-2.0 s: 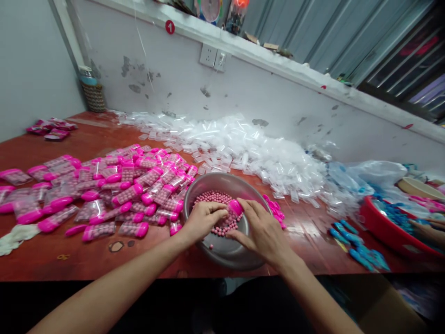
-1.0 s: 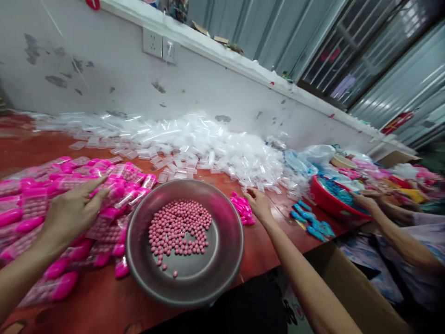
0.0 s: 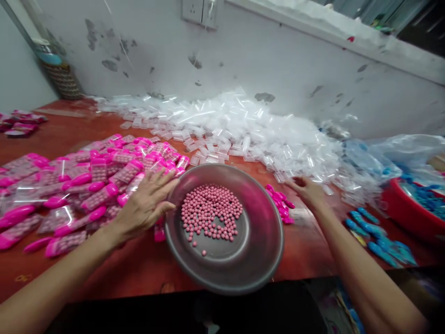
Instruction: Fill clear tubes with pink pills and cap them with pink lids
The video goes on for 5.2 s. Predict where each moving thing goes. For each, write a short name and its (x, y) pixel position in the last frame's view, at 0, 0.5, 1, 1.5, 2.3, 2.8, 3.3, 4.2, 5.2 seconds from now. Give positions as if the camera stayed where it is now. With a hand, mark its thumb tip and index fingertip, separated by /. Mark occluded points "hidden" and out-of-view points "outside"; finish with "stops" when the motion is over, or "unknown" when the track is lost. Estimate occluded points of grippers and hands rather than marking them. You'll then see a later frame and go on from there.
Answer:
clear plastic tube: hidden hidden (201, 212) (215, 216) (219, 216) (224, 221) (225, 230) (222, 233) (215, 225)
pink lid: hidden hidden hidden hidden hidden (299, 215) (247, 227) (234, 237) (233, 219)
left hand: (173, 202)/(178, 180) (186, 228)/(184, 235) (185, 227)/(188, 228) (216, 222)/(225, 216) (222, 217)/(222, 211) (225, 220)/(226, 212) (227, 232)/(235, 227) (224, 233)/(233, 236) (217, 218)/(224, 209)

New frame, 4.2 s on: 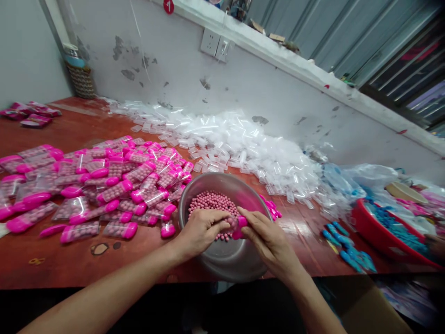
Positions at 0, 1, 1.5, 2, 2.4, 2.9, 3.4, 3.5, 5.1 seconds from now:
clear plastic tube: (230, 224) (224, 217) (229, 227) (198, 186) hidden hidden hidden hidden hidden
pink lid: (240, 226) (239, 214) (239, 226) (205, 180) hidden hidden hidden hidden hidden
left hand: (232, 223)/(238, 227) (227, 211)/(231, 206) (230, 224)/(239, 218) (196, 182)/(197, 177) (166, 179)/(167, 166) (184, 197)/(190, 179) (211, 236)/(196, 236) (211, 235)/(197, 237) unknown
right hand: (245, 230)/(237, 207) (260, 227)/(252, 214) (243, 221)/(235, 212) (240, 182)/(233, 182) (225, 168)/(225, 166) (225, 168)/(227, 164) (251, 241)/(249, 240) (251, 242)/(248, 242) (293, 219)/(287, 216)

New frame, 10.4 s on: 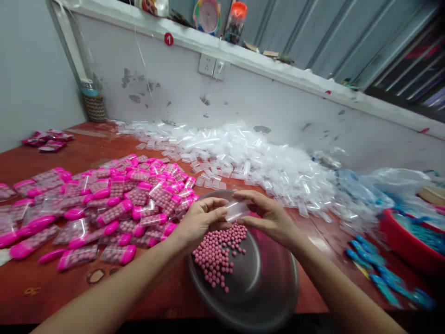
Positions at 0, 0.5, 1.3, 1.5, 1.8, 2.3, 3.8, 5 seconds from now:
clear plastic tube: (236, 211) (250, 233) (221, 233) (217, 226) (226, 230) (236, 236) (241, 247) (239, 259)
pink lid: hidden hidden hidden hidden hidden hidden (299, 227) (250, 259)
left hand: (230, 210)/(230, 204) (240, 242)/(242, 231) (206, 233)/(214, 230) (205, 231)/(212, 225) (223, 238)/(228, 220) (241, 240)/(240, 236) (243, 252)/(246, 244) (241, 259)/(249, 258)
right hand: (240, 219)/(234, 197) (252, 241)/(249, 218) (220, 238)/(220, 233) (214, 234)/(215, 228) (232, 241)/(231, 221) (293, 230)/(287, 221) (300, 236)/(290, 228) (255, 268)/(241, 242)

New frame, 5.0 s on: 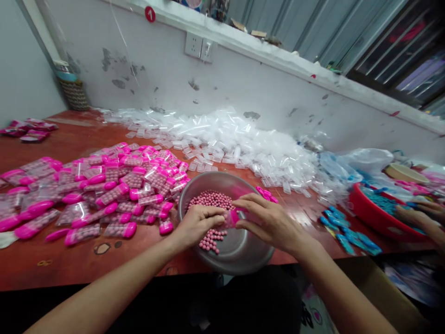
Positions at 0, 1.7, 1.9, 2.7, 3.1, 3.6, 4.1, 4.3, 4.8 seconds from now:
clear plastic tube: hidden hidden hidden (212, 230) (204, 213) (222, 203) (230, 206) (228, 207) (226, 206)
left hand: (228, 219)/(234, 219) (164, 175)/(162, 165) (165, 176)/(163, 163) (196, 202)/(200, 195) (196, 201)/(201, 189) (222, 207)/(229, 203) (230, 204)/(232, 200) (228, 204)/(230, 201) (226, 205)/(226, 201)

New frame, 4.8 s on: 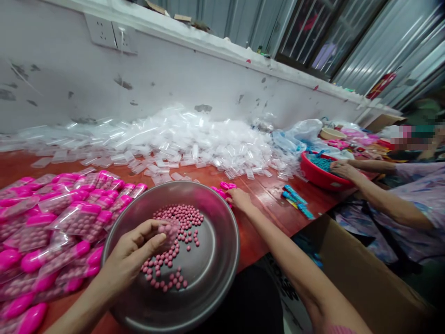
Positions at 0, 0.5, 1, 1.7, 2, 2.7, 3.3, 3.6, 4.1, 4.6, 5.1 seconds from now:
clear plastic tube: (167, 236) (161, 240) (152, 248) (154, 258) (149, 262) (150, 254) (147, 266) (123, 235) hidden hidden hidden
pink lid: hidden (188, 209) (175, 248) (164, 252) (156, 256) (168, 242) (158, 259) (131, 224) hidden hidden hidden
left hand: (165, 235)/(169, 226) (162, 238)/(171, 228) (153, 249)/(162, 242) (155, 256)/(165, 262) (154, 260)/(162, 271) (150, 248)/(166, 236) (154, 256)/(166, 240) (110, 230)/(123, 210) (87, 215)/(84, 196) (89, 219)/(86, 198) (134, 249)/(143, 225)
right hand: (226, 198)/(226, 196) (189, 218)/(187, 203) (174, 236)/(173, 224) (169, 258)/(168, 255) (163, 263)/(153, 257) (191, 242)/(187, 233) (159, 252)/(155, 240) (135, 207)/(133, 205) (147, 184)/(154, 181) (140, 181)/(146, 175) (202, 244)/(199, 238)

